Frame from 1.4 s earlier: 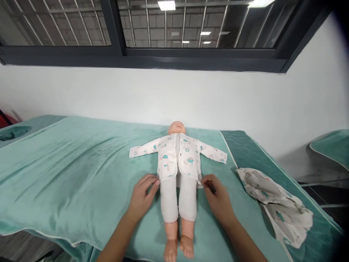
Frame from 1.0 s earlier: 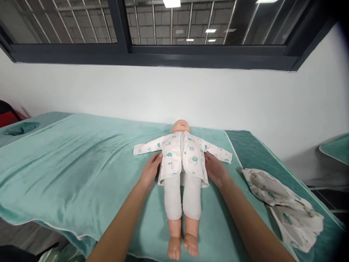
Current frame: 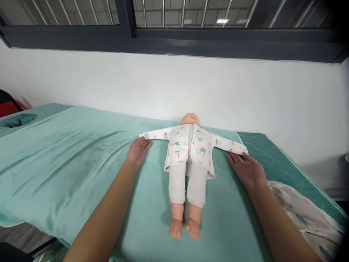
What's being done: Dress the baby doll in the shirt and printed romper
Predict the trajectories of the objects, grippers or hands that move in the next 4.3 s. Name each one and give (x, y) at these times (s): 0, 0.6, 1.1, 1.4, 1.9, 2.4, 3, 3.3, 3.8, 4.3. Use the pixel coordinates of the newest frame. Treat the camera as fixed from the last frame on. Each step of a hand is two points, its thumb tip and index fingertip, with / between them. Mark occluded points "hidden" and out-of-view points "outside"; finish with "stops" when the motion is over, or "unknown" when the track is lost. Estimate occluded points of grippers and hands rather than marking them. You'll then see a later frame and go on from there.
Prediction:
white printed romper pants: (305, 217) (305, 217) (305, 229) (259, 228) outside (220, 245) (181, 251) (192, 227) (205, 242) (190, 225)
left hand: (145, 137)/(145, 137) (156, 172)/(156, 166) (184, 204)/(185, 195) outside unknown
right hand: (243, 154)/(240, 150) (309, 254)/(325, 228) (287, 200)/(284, 195) (335, 241)/(273, 160) unknown

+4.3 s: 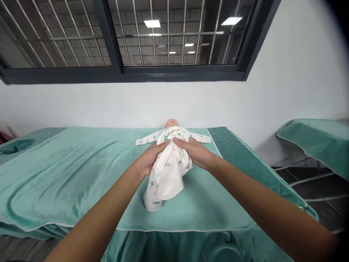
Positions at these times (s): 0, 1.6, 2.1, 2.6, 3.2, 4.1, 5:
white printed romper pants: (169, 167) (171, 187) (173, 190) (172, 171) (172, 165) (169, 166) (171, 168)
left hand: (171, 143)/(179, 145) (180, 171)/(179, 172) (186, 176)/(186, 177) (178, 162)/(180, 158) (175, 155)/(173, 153) (172, 155)/(171, 152) (170, 156)/(170, 152)
right hand: (176, 139)/(169, 142) (179, 176)/(177, 176) (188, 176)/(184, 172) (190, 158)/(189, 154) (190, 156)/(190, 152) (173, 145)/(174, 147) (174, 147)/(176, 148)

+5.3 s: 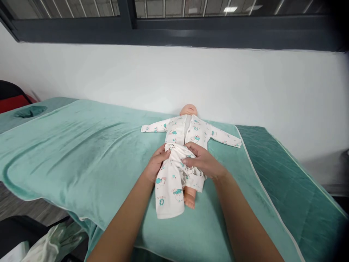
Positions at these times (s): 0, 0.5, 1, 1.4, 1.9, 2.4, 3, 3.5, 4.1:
white printed romper pants: (177, 176) (177, 176) (181, 177) (180, 175) (181, 172) (183, 165) (182, 186) (175, 200) (178, 189)
left hand: (172, 151)/(174, 147) (177, 159)/(178, 151) (179, 158)/(180, 155) (176, 155)/(179, 153) (176, 158)/(177, 151) (180, 165)/(181, 156) (179, 191)/(180, 183) (167, 208)/(167, 198) (168, 192)/(171, 180)
right hand: (182, 160)/(182, 153) (184, 153)/(187, 150) (181, 153)/(183, 148) (179, 161)/(175, 159) (180, 162)/(174, 156) (181, 155)/(175, 148) (182, 173)/(179, 172) (182, 184)/(183, 184) (181, 186)/(182, 183)

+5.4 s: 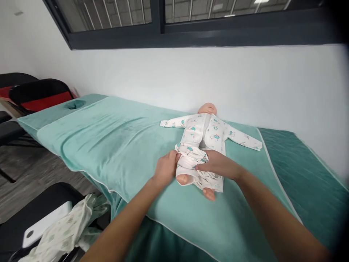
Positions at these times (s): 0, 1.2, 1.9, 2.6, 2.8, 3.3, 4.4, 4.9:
white printed romper pants: (196, 167) (198, 166) (197, 167) (197, 168) (196, 173) (198, 168) (200, 164) (201, 160)
left hand: (179, 156)/(177, 159) (180, 162)/(181, 155) (189, 129)/(188, 131) (190, 146)/(190, 147) (191, 160)/(191, 160) (198, 149)/(194, 143) (186, 145)/(185, 145) (186, 131)/(183, 131)
right hand: (197, 166)/(193, 163) (197, 158)/(201, 161) (224, 136)/(225, 141) (218, 157)/(217, 159) (203, 162)/(204, 163) (208, 148)/(218, 157) (215, 143)/(218, 147) (221, 141)/(225, 141)

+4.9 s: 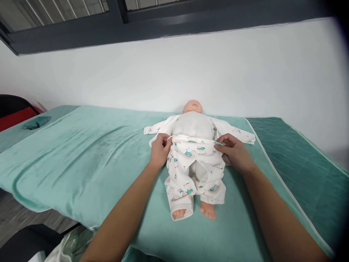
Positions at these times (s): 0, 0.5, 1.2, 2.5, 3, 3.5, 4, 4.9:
left hand: (172, 139)/(170, 139) (178, 148)/(179, 141) (178, 145)/(181, 140) (175, 141)/(174, 135) (182, 131)/(180, 132) (175, 131)/(175, 131) (176, 142)/(175, 138) (173, 130)/(175, 129)
right hand: (213, 146)/(218, 144) (208, 152)/(211, 150) (208, 144)/(211, 144) (213, 142)/(213, 140) (204, 132)/(208, 134) (207, 131)/(209, 134) (209, 146)/(210, 140) (211, 132)/(211, 131)

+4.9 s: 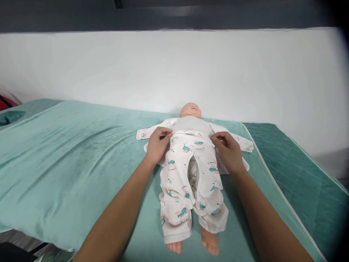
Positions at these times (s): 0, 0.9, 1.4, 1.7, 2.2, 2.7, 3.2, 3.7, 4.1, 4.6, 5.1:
white printed romper pants: (192, 180) (191, 174) (190, 174) (189, 175) (187, 175) (188, 174) (189, 174) (192, 176) stops
left hand: (171, 136)/(173, 134) (181, 122)/(178, 124) (173, 131)/(172, 131) (172, 140)/(171, 136) (168, 133)/(169, 134) (170, 139)/(173, 137) (170, 146)/(171, 139) (174, 148)/(173, 143) (173, 148)/(173, 142) (170, 146)/(172, 142) (175, 148)/(178, 147)
right hand: (212, 139)/(212, 139) (199, 125)/(203, 131) (207, 136)/(207, 136) (208, 142)/(210, 144) (205, 141)/(210, 144) (210, 139)/(211, 140) (208, 138)/(209, 138) (207, 139)/(207, 140) (205, 141)/(206, 144) (210, 140)/(215, 143) (206, 146)/(204, 146)

